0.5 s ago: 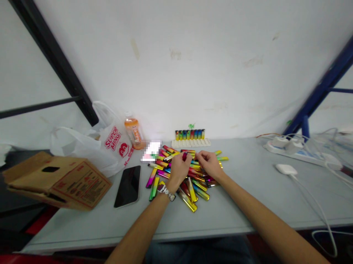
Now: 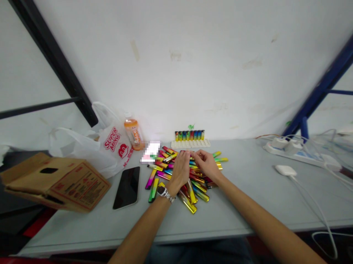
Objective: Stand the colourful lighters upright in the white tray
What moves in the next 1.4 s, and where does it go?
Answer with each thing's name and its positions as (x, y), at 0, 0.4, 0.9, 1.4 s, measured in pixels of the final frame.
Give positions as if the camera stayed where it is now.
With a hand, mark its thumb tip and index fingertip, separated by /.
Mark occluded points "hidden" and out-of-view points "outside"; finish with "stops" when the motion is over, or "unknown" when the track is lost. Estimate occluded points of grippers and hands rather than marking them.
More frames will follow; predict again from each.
pink and gold lighter: (191, 155) (184, 149) (173, 136) (172, 137)
left hand: (187, 153)/(193, 156) (178, 150)/(181, 143) (171, 158)/(169, 158) (172, 159)/(169, 159)
right hand: (192, 153)/(194, 160) (181, 147)/(185, 148) (173, 133)/(172, 133) (172, 133)/(171, 133)

